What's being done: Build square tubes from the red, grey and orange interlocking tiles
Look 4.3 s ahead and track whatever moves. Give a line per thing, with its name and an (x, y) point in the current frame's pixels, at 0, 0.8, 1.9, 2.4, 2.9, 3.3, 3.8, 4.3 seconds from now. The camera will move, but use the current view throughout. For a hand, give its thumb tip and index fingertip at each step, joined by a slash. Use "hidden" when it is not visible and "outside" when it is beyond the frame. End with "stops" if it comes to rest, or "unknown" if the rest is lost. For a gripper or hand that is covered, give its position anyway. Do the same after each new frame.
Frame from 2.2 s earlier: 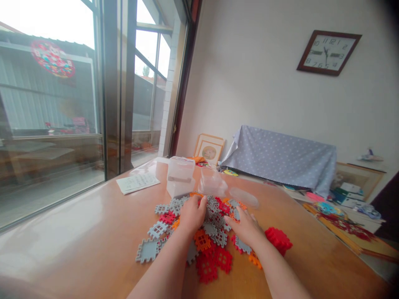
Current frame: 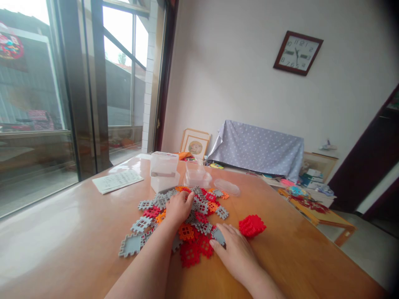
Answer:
stack of red tiles: (252, 226) (256, 241) (251, 227) (236, 214) (216, 215) (221, 217) (231, 214) (231, 214)
red interlocking tile: hidden hidden hidden hidden (244, 216) (244, 216) (241, 216) (232, 215)
left hand: (194, 194)/(190, 200) (195, 195)/(191, 201) (197, 195)/(193, 197) (201, 198)/(197, 198) (201, 200)/(198, 199) (221, 227)/(219, 206) (206, 218)/(212, 219) (208, 214)/(211, 215)
right hand: (214, 243)/(215, 227) (213, 232)/(211, 220) (248, 174)/(237, 174) (239, 226)/(234, 205) (240, 214)/(236, 204) (272, 263)/(259, 244) (240, 213)/(241, 202) (237, 215)/(230, 212)

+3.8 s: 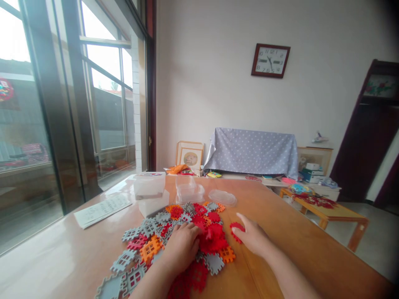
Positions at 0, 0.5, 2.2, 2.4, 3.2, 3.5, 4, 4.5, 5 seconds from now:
red interlocking tile: (237, 232) (227, 232) hidden hidden hidden hidden hidden hidden hidden
red interlocking tile: hidden hidden (198, 211) (194, 207) (221, 221) (237, 222) (238, 232) stops
left hand: (196, 241)/(203, 241) (198, 236)/(202, 237) (204, 211)/(202, 214) (200, 203)/(199, 209) (228, 227)/(218, 234) (215, 210)/(207, 223) (200, 214)/(200, 212) stops
right hand: (235, 228)/(236, 214) (232, 232)/(224, 228) (222, 238)/(215, 227) (221, 238)/(215, 227) (232, 220)/(224, 225) (242, 223)/(237, 220) (245, 231)/(239, 220) (245, 238)/(235, 226) (248, 225)/(244, 220)

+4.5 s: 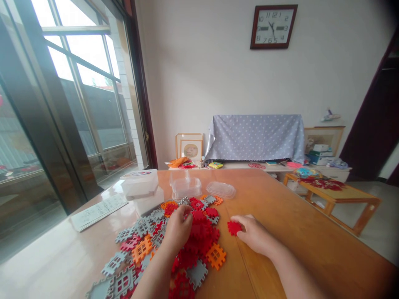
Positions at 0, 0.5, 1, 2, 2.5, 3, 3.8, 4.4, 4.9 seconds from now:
left hand: (190, 216)/(192, 211) (189, 214)/(191, 210) (189, 214)/(191, 211) (189, 214)/(190, 210) (197, 227)/(200, 217) (195, 226)/(196, 215) (207, 225)/(208, 207) (188, 219)/(193, 211) (194, 234)/(196, 219)
right hand: (241, 233)/(231, 220) (244, 219)/(240, 214) (238, 227)/(231, 223) (243, 217)/(236, 215) (236, 219)/(231, 219) (235, 234)/(230, 222) (235, 219)/(232, 212) (243, 221)/(239, 218) (240, 217)/(237, 214)

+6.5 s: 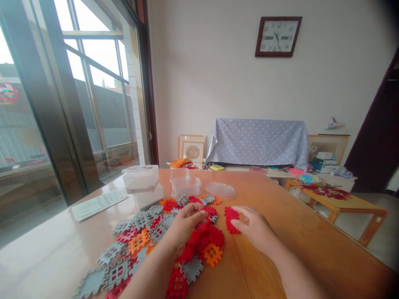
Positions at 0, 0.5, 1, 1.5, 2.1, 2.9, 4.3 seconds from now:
red interlocking tile: (232, 216) (234, 224) (233, 225) (233, 225) (233, 225) hidden hidden
red interlocking tile: hidden hidden hidden hidden (200, 219) (218, 222) (234, 226)
left hand: (207, 212)/(205, 210) (195, 207)/(193, 208) (195, 214)/(195, 212) (199, 234)/(202, 222) (196, 220)/(200, 220) (216, 223)/(213, 216) (191, 209)/(190, 206)
right hand: (234, 221)/(231, 208) (236, 230)/(231, 219) (238, 225)/(233, 215) (234, 220)/(229, 214) (228, 224)/(222, 218) (220, 230)/(217, 213) (238, 225)/(235, 208)

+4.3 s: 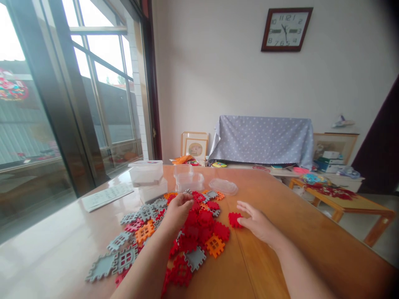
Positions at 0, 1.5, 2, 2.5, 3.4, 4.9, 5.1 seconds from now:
red interlocking tile: hidden (221, 211) (224, 217) (239, 207) (236, 218) (235, 221) (235, 221)
left hand: (194, 202)/(193, 200) (219, 215)/(227, 210) (219, 215)/(215, 207) (213, 207)/(208, 202) (206, 203)/(203, 203) (191, 198)/(190, 199) (193, 199)/(191, 199)
right hand: (239, 219)/(237, 203) (230, 213)/(224, 203) (223, 228)/(220, 205) (240, 214)/(239, 201) (238, 224)/(235, 210) (210, 212)/(211, 210) (208, 211)/(207, 205)

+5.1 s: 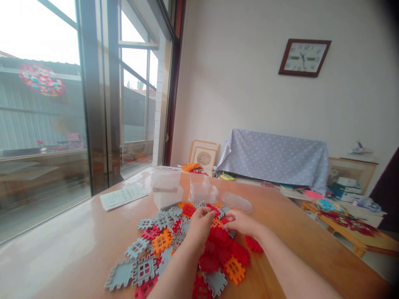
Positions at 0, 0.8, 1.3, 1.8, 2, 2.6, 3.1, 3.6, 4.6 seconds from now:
red interlocking tile: (226, 221) (266, 228) (264, 238) stops
red interlocking tile: hidden hidden hidden hidden hidden hidden hidden (226, 237) (246, 235)
left hand: (216, 213)/(212, 212) (230, 220)/(224, 219) (228, 218)/(222, 218) (225, 217)/(219, 216) (224, 216)/(218, 215) (223, 215)/(217, 215) (216, 213)/(212, 211) (225, 244)/(228, 236) (246, 232)/(238, 234)
right hand: (226, 227)/(225, 220) (261, 235)/(259, 222) (260, 246)/(255, 230) (260, 248)/(254, 229) (260, 248)/(254, 230) (259, 249)/(255, 228) (261, 239)/(257, 226) (253, 239)/(249, 229) (252, 246)/(248, 219)

